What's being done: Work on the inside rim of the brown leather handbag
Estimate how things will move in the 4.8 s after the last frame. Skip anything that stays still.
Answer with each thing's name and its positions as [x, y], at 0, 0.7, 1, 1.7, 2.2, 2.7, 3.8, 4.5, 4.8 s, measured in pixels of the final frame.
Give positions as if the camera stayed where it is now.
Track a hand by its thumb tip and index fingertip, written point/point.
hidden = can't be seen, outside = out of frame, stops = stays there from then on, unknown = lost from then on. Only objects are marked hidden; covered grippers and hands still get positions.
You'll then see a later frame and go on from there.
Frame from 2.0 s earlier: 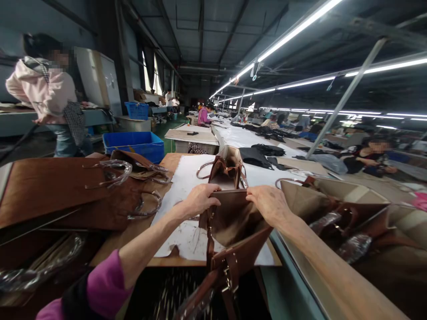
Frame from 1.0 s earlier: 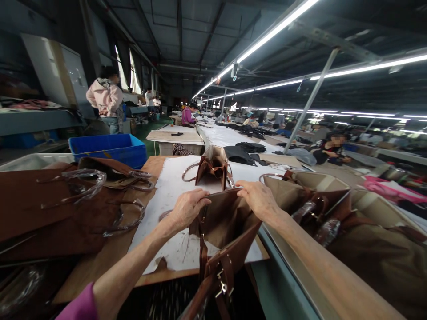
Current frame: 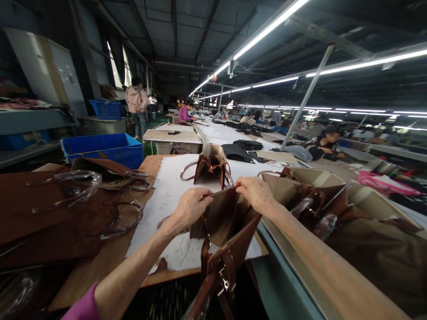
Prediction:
brown leather handbag with tan lining: [225, 233] [227, 230] [225, 235] [229, 242] [207, 239] [212, 250] [228, 252] stops
left hand: [209, 198]/[213, 200] [237, 191]/[234, 189] [233, 193]/[233, 194] [221, 198]/[233, 201] [205, 201]/[214, 203] [207, 198]/[211, 199] [211, 200]/[218, 200] stops
right hand: [238, 189]/[237, 189] [243, 188]/[239, 184] [248, 204]/[261, 182] [261, 206]/[257, 209] [239, 200]/[236, 199] [232, 195]/[224, 185] [236, 193]/[232, 193] stops

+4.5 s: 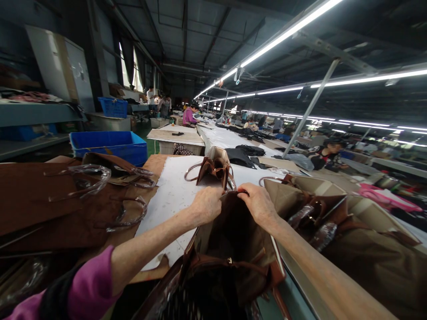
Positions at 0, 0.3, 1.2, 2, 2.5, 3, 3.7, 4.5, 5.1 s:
left hand: [216, 201]/[223, 201] [217, 202]/[223, 201] [217, 202]/[224, 202] [218, 201]/[224, 202] [217, 201]/[224, 202] [219, 201]/[223, 202] [229, 204]/[225, 193] [237, 196]/[233, 196] [237, 197]/[235, 198]
right hand: [240, 194]/[237, 193] [240, 194]/[237, 196] [240, 194]/[238, 196] [244, 197]/[238, 198] [242, 195]/[238, 197] [242, 193]/[239, 195] [240, 193]/[231, 193] [243, 204]/[240, 191] [245, 198]/[242, 196]

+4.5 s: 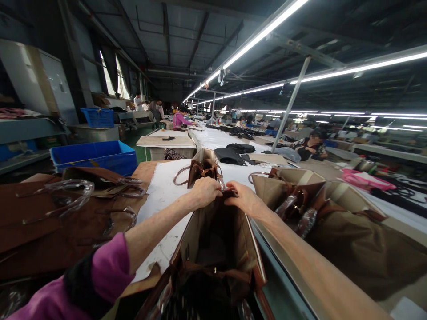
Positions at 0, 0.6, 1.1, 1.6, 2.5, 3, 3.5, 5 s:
brown leather handbag with tan lining: [216, 249] [218, 252] [217, 248] [210, 251] [209, 275] [202, 228] [199, 210] [203, 232]
left hand: [221, 195]/[218, 195] [222, 195]/[220, 197] [209, 194]/[208, 196] [178, 223]/[174, 234] [160, 251]/[170, 257] [165, 228]/[165, 210] [150, 201]/[162, 193] [197, 193]/[195, 196]
right hand: [227, 202]/[225, 189] [229, 196]/[227, 194] [224, 193]/[222, 195] [222, 193]/[225, 199] unknown

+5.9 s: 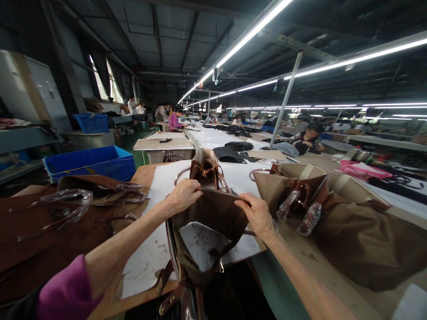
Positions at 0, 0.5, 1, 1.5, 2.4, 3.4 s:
left hand: [199, 192]/[197, 198] [202, 194]/[200, 196] [203, 190]/[202, 192] [202, 189]/[202, 190] [203, 192]/[208, 193] [202, 196]/[207, 197]
right hand: [236, 201]/[235, 200] [240, 197]/[239, 201] [240, 197]/[241, 202] [241, 197]/[240, 201] [221, 194]/[221, 197] [243, 201]/[248, 211]

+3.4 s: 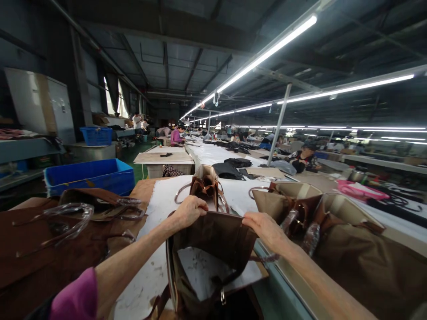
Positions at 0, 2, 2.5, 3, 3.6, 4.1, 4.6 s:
brown leather handbag with tan lining: [210, 256] hidden [221, 269] [224, 267] [216, 266] stops

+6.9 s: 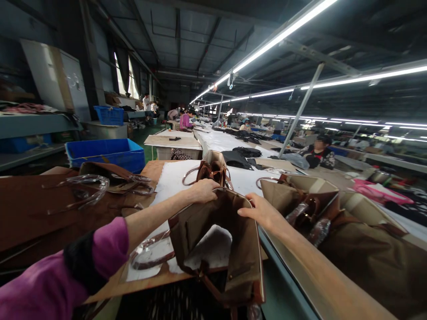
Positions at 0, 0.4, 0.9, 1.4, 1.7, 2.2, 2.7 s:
brown leather handbag with tan lining: [217, 244] [227, 249] [229, 247] [231, 255] stops
left hand: [215, 197]/[220, 196] [208, 203]/[219, 205] [213, 202]/[213, 206] [217, 205]/[219, 208] [212, 205]/[214, 209] [215, 205]/[216, 208] [217, 206]/[217, 209]

